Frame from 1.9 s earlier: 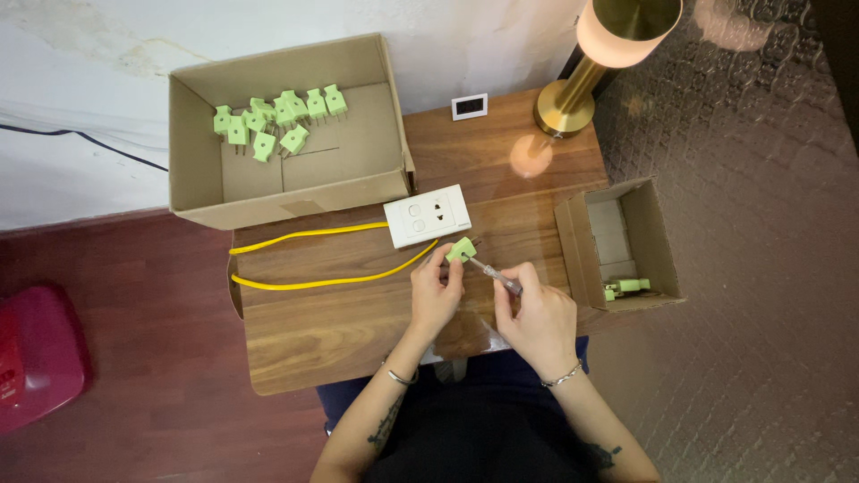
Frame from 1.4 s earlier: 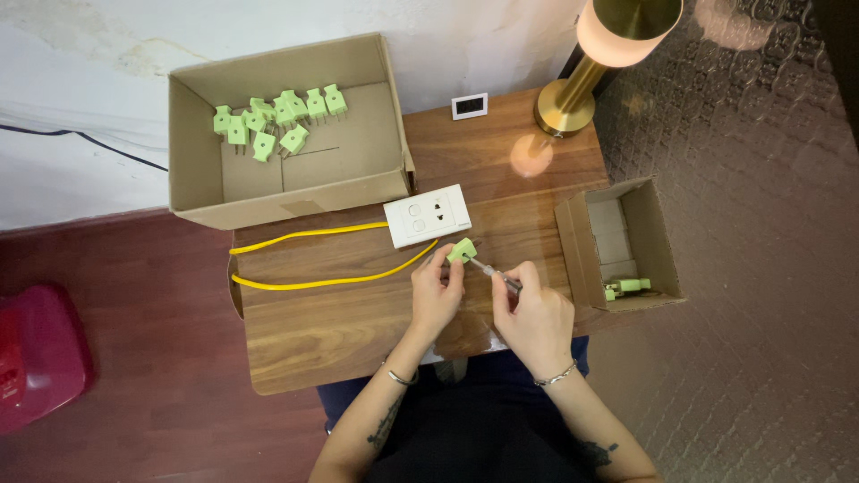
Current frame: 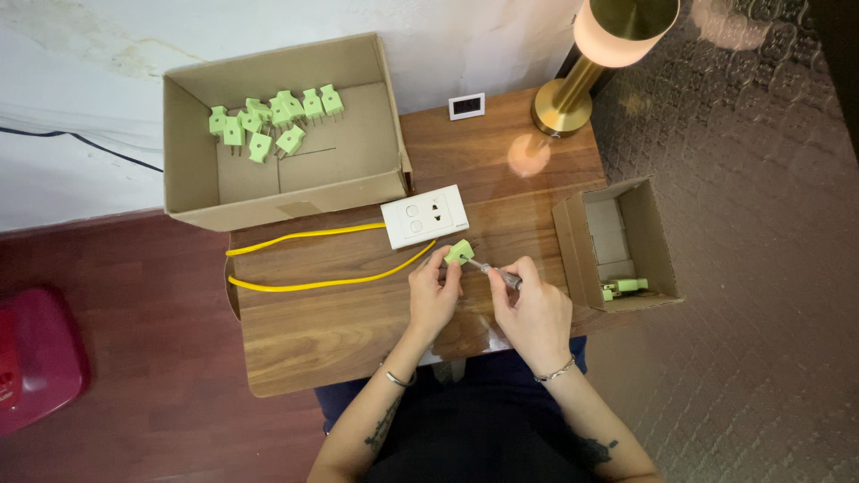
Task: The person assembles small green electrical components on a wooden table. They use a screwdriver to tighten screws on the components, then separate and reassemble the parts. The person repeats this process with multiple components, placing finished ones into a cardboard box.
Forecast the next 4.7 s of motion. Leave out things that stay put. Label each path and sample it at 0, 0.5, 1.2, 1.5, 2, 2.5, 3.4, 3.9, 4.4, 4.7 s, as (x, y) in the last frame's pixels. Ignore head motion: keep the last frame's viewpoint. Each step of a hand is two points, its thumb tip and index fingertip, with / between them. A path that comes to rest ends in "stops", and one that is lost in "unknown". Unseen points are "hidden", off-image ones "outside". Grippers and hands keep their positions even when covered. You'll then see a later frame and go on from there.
clear-handled screwdriver: (494, 272) (493, 273) (502, 272) (519, 262) (503, 221) (497, 220) stops
left hand: (452, 263)/(456, 251) (453, 262)/(455, 249) (461, 264)/(460, 250) (461, 263)/(462, 249) (462, 265)/(461, 252) (463, 269)/(457, 255) (620, 270)/(628, 270) (613, 280)/(611, 280) (614, 280)/(613, 283) (623, 277)/(634, 278)
right hand: (492, 276)/(506, 279) (490, 276)/(506, 279) (502, 277)/(516, 280) (524, 268)/(532, 268) (507, 235)/(515, 234) (498, 238)/(508, 231) stops

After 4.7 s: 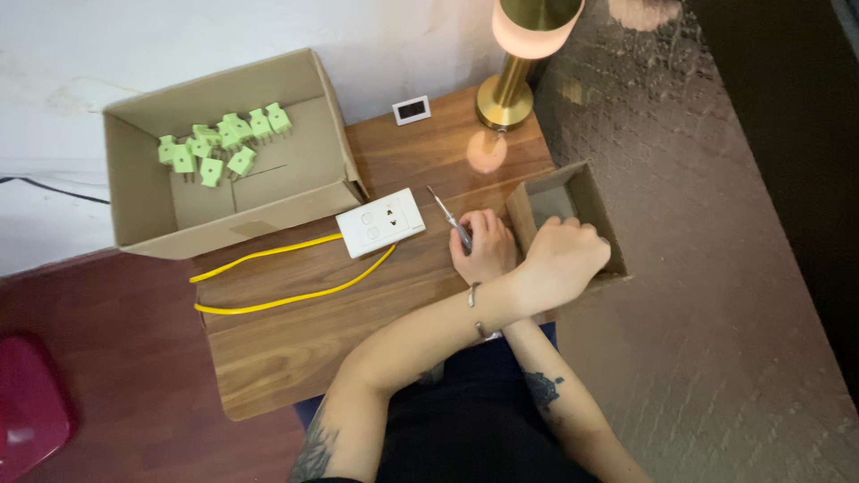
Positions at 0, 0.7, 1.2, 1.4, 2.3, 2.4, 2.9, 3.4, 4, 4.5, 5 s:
clear-handled screwdriver: (452, 221) (447, 221) (448, 220) (448, 221) (448, 220) (448, 221) (447, 219) (447, 218) (448, 221) (463, 234) (444, 245)
green plug: (242, 160) (246, 157) (250, 156) (260, 150) (410, 249) (411, 252) (418, 258) stops
left hand: (574, 261)/(584, 260) (269, 143)/(268, 149) (248, 175)/(228, 160) (257, 163)/(239, 151) (409, 269)/(400, 242) (412, 272)/(403, 243) (420, 273)/(407, 252) stops
right hand: (455, 237)/(464, 226) (451, 235)/(459, 226) (452, 234)/(459, 226) (452, 235)/(459, 226) (450, 236)/(458, 226) (450, 236)/(458, 226) (451, 235)/(458, 226) (452, 233)/(459, 224) (453, 233)/(463, 229) (457, 237)/(464, 232) (427, 247)/(436, 245)

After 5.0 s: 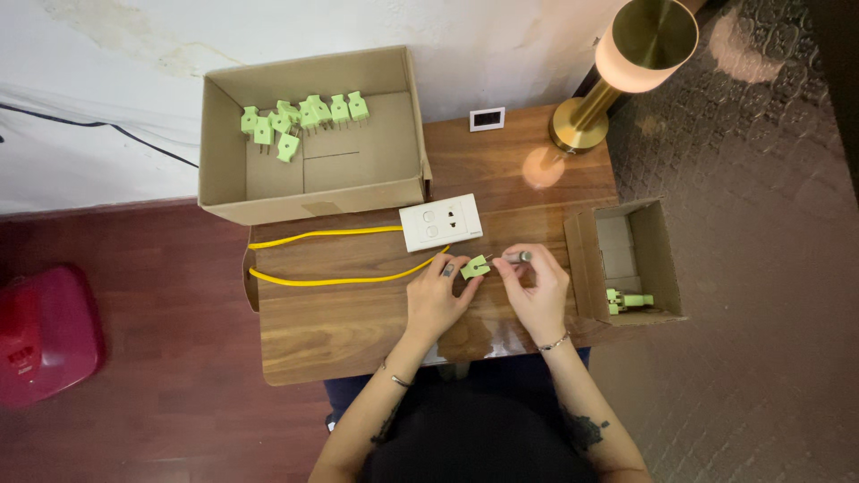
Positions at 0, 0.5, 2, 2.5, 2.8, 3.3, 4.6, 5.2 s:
clear-handled screwdriver: (514, 258) (500, 252) (491, 256) (493, 254) (492, 252) (487, 259) (483, 264) (486, 267)
right hand: (497, 257)/(506, 256) (482, 251)/(497, 249) (482, 257)/(473, 256) (477, 265)/(484, 249) (474, 260)/(487, 256) (489, 259)/(469, 257) (474, 270)/(473, 263) (470, 277)/(474, 262)

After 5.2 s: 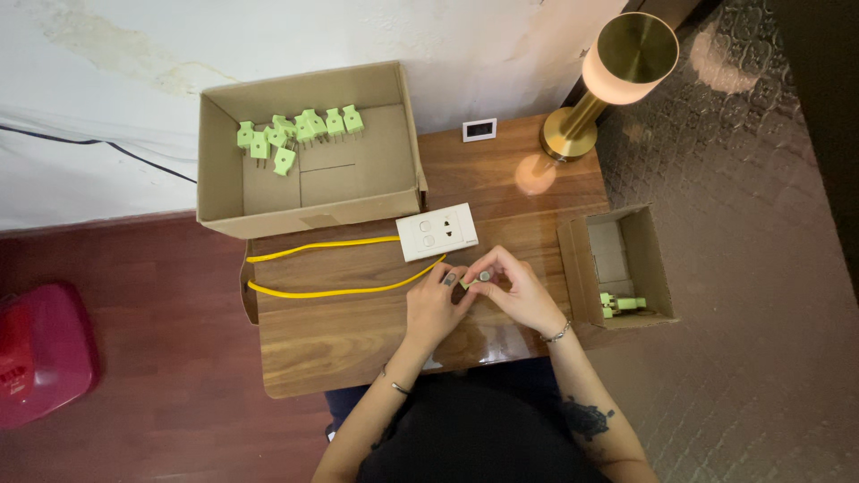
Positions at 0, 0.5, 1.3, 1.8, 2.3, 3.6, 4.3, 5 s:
right hand: (468, 286)/(471, 272) (480, 275)/(470, 249) (478, 279)/(470, 244) (473, 280)/(474, 267) (474, 282)/(469, 250) (472, 282)/(474, 269) (473, 282)/(474, 268) (476, 281)/(469, 250)

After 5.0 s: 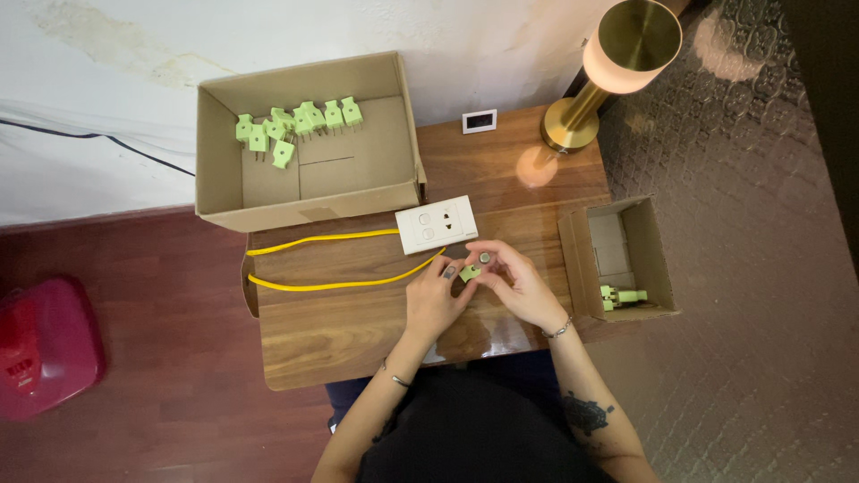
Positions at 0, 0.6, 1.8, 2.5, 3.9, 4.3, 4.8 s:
clear-handled screwdriver: (483, 259) (483, 266) (485, 270) (494, 260) (515, 226) (519, 221) (524, 222)
right hand: (475, 273)/(468, 242) (479, 270)/(473, 263) (471, 277)/(475, 264) (476, 268)/(480, 255) (517, 244)/(520, 241) (513, 253)/(510, 250) (497, 260)/(492, 256)

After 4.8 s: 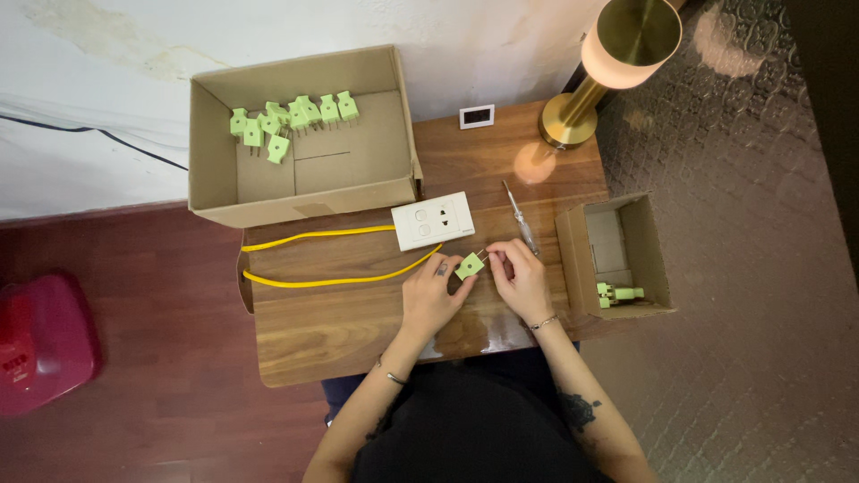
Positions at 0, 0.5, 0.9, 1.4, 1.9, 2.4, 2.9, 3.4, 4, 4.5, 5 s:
green plug: (470, 266) (467, 280) stops
green plug cover: hidden hidden hidden hidden (477, 271) (477, 254) (474, 257) (475, 256) (480, 246) stops
left hand: (472, 276)/(461, 262) (467, 293)/(461, 274) stops
right hand: (493, 257)/(487, 252) (488, 262)/(484, 254) (476, 286)/(476, 266) (473, 291)/(473, 270) (482, 282)/(482, 260) (487, 264)/(484, 246) (487, 262)/(477, 253) (485, 261)/(475, 253) (490, 259)/(484, 257) (491, 264)/(486, 261) (488, 272)/(486, 270)

